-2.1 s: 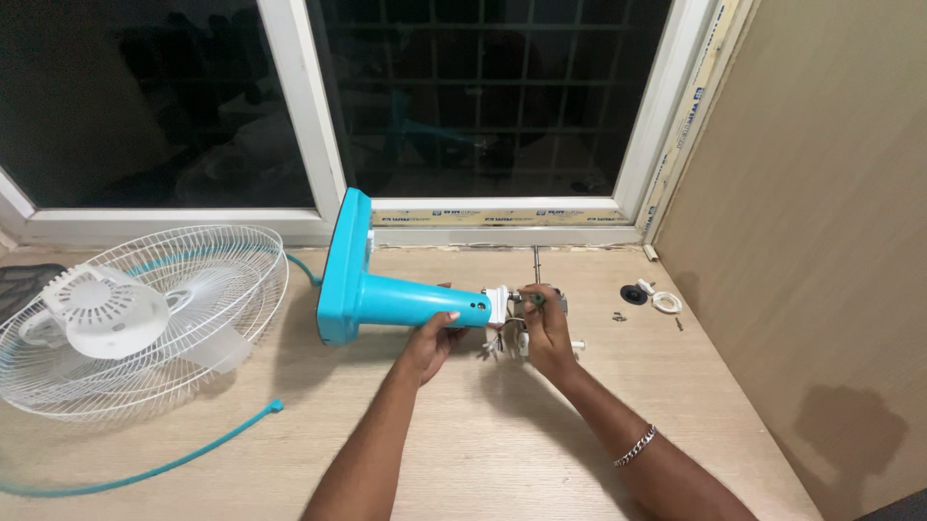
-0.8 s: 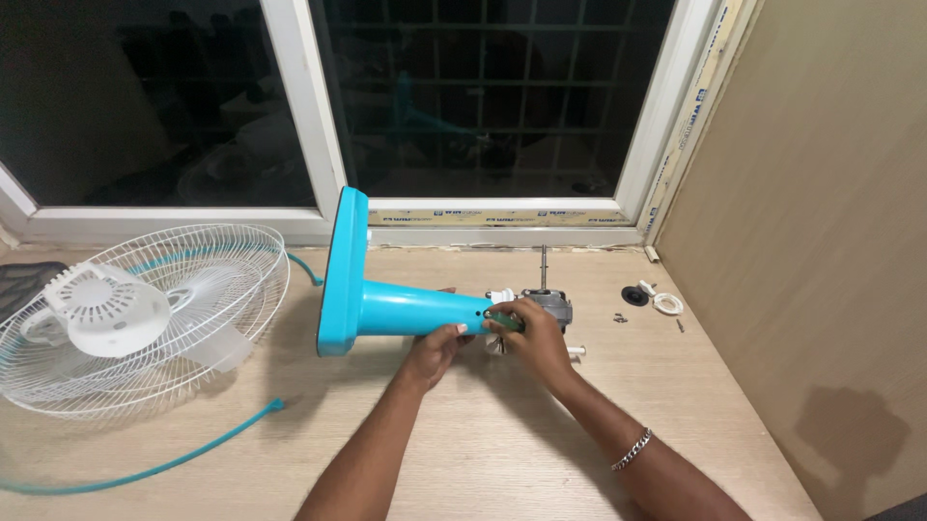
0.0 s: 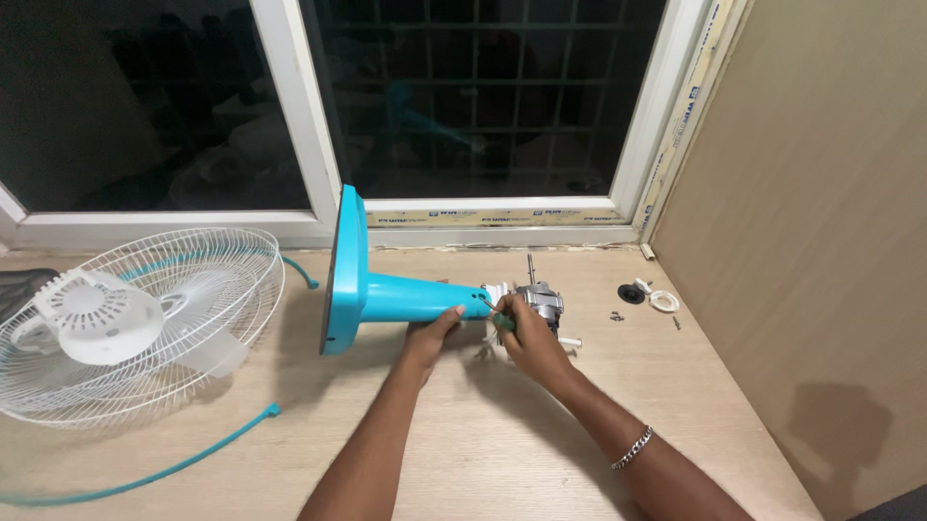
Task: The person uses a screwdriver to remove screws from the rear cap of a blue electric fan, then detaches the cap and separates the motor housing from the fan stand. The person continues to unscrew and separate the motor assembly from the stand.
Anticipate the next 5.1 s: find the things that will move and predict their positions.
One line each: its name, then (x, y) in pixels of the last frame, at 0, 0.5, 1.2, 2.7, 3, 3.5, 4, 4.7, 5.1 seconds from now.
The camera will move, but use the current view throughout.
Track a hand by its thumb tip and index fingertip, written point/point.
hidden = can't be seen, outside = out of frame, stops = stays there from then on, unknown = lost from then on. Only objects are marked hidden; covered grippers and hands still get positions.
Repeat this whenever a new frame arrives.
blue fan stand with base: (380, 294) (385, 269) stops
green-handled screwdriver: (501, 318) (499, 326) (496, 330) (526, 322) (522, 324) stops
left hand: (461, 310)/(446, 286) (450, 283)/(440, 277) (463, 313)/(460, 308) (488, 314)/(491, 305) (486, 318)/(490, 307) (488, 319)/(490, 309) (487, 313)/(475, 283) (488, 311)/(474, 274) (487, 308)/(468, 273)

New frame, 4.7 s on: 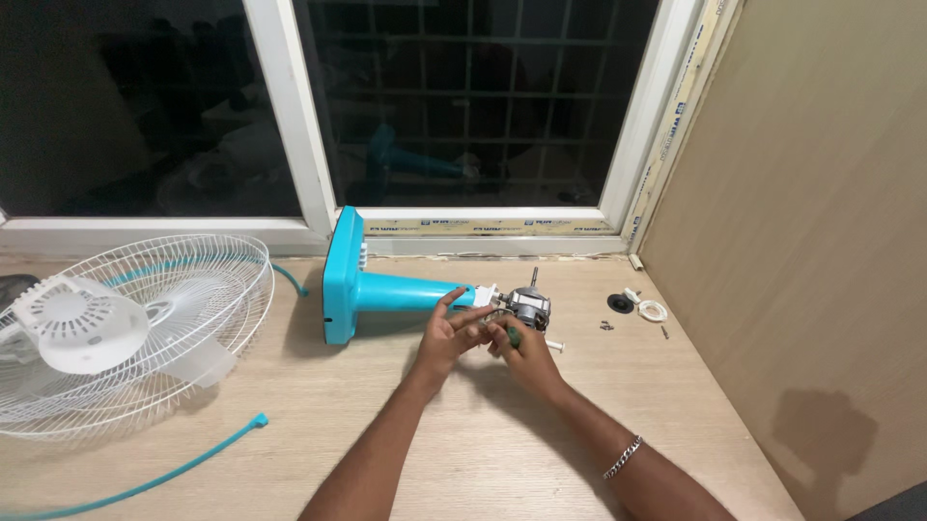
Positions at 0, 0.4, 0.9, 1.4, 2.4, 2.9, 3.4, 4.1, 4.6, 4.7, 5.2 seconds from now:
left hand: (478, 325)/(464, 288) (477, 322)/(459, 287) (476, 325)/(460, 287) (478, 327)/(468, 293) (466, 318)/(450, 310) (476, 326)/(469, 294) (471, 316)/(465, 289) (481, 329)/(482, 321) (480, 327)/(479, 316) (483, 330)/(482, 319) (484, 332)/(483, 327)

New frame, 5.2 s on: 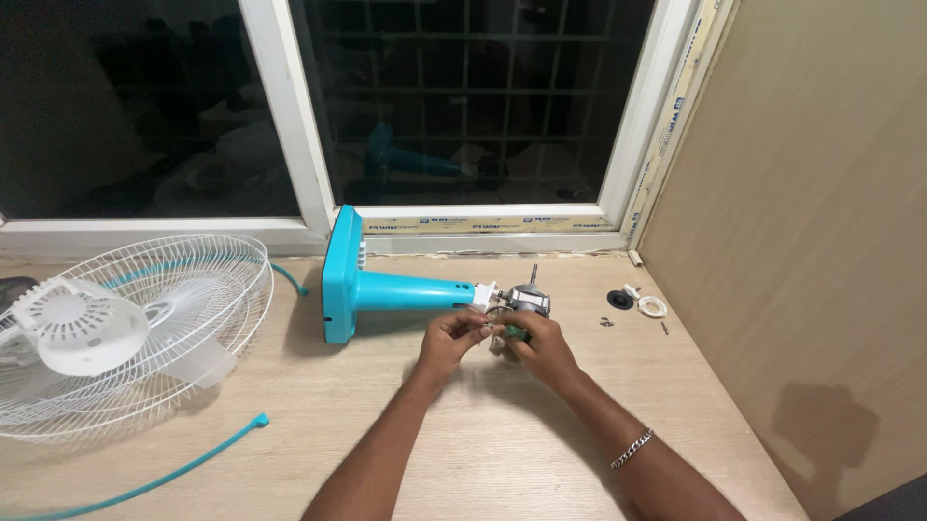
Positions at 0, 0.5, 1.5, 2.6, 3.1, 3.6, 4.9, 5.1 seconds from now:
blue fan stand with base: (372, 288) (372, 288) (379, 284) (354, 278) (345, 279) stops
fan motor assembly: (527, 302) (527, 302) (527, 302) (511, 310) (513, 314) (514, 315) (506, 311) (496, 307)
green-handled screwdriver: (514, 331) (542, 316) (651, 309) (525, 320) (563, 303) (573, 310) (567, 309) (585, 297)
small metal bolt: (488, 324) hidden hidden (654, 328) stops
left hand: (486, 330)/(485, 324) (475, 319)/(473, 314) (406, 290)/(406, 289) (364, 300)/(352, 296) (411, 301)/(392, 279) (483, 335)/(466, 310) (512, 360)/(502, 298) (503, 353)/(486, 294)
right hand: (503, 334)/(497, 321) (523, 322)/(527, 312) (641, 323)/(653, 320) (511, 340)/(533, 310) (542, 338)/(554, 308) (556, 312)/(560, 320) (556, 313)/(554, 300) (577, 300)/(566, 297)

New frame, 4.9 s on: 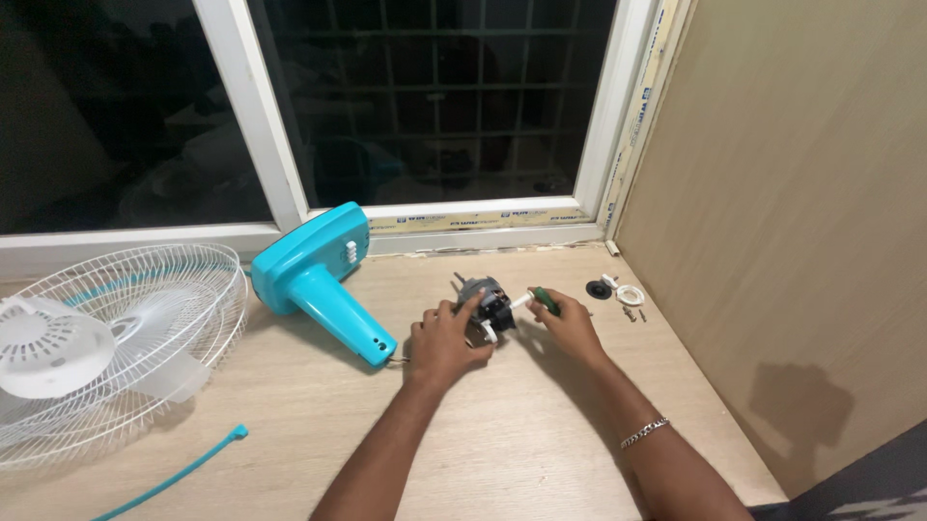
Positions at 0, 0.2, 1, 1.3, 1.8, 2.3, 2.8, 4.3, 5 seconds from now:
green-handled screwdriver: (545, 300) (562, 287) (526, 312) (528, 312) (530, 308) (516, 321) (526, 314) (507, 332) (502, 330)
left hand: (491, 354)/(479, 292) (482, 348)/(462, 289) (472, 341)/(476, 288) (473, 337)/(468, 285) (481, 345)/(465, 291) (465, 354)/(470, 301) (454, 340)/(460, 293) stops
right hand: (534, 304)/(532, 291) (553, 290)/(543, 288) (511, 312)/(515, 306) (512, 312)/(514, 305) (500, 326)/(513, 307) (485, 337)/(504, 327) (515, 317)/(516, 313) (491, 333)/(500, 322) (486, 328)/(488, 313)

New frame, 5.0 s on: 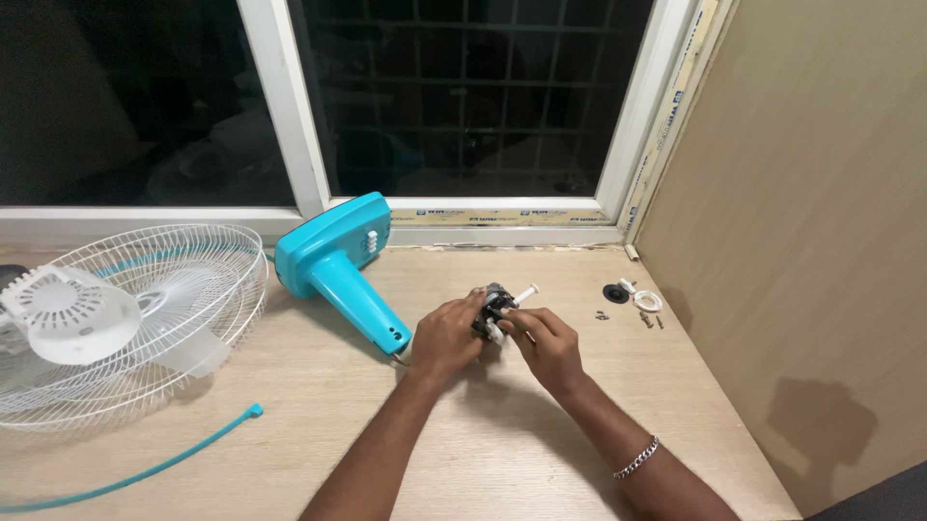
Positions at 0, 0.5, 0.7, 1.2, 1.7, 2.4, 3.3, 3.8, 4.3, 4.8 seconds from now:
green-handled screwdriver: (519, 327) (514, 325) (512, 324) (508, 322) (500, 322) (509, 319) (507, 324) (506, 328) (514, 328) (508, 333)
right hand: (503, 324)/(506, 309) (499, 329)/(502, 314) (505, 329)/(507, 312) (508, 331)/(509, 317) (506, 335)/(507, 328) (505, 343)/(503, 328) (505, 341)/(502, 332) (505, 337)/(514, 321) (510, 338)/(527, 323) (500, 342)/(523, 337)

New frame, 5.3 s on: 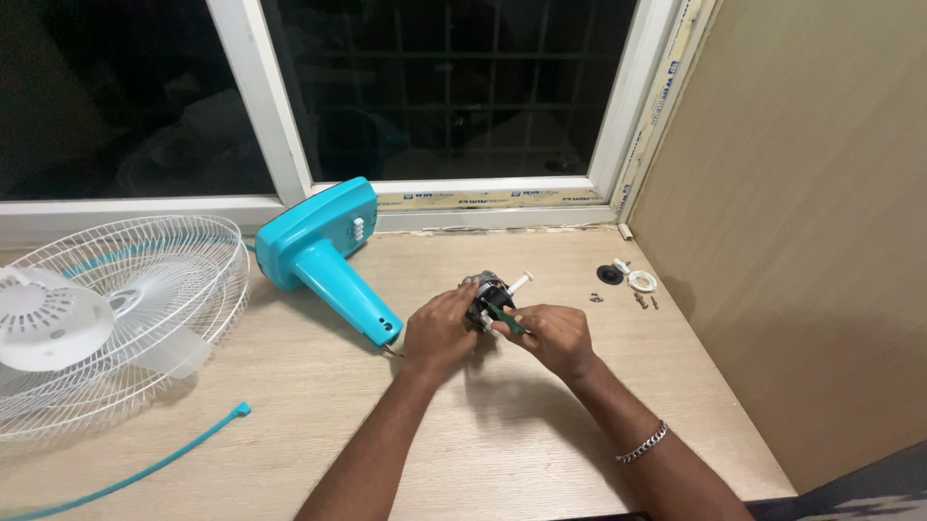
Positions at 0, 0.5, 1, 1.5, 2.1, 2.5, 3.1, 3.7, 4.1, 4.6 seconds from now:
green-handled screwdriver: (505, 318) (508, 316) (508, 316) (496, 303) (495, 306) hidden hidden hidden hidden (539, 289)
right hand: (496, 327)/(519, 323) (499, 322)/(523, 321) (499, 322)/(522, 322) (506, 317)/(506, 301) (501, 332)/(502, 320) (506, 325)/(500, 312) (493, 329)/(492, 307) (496, 298)/(499, 279) (490, 314)/(491, 299) (513, 291)/(516, 286)

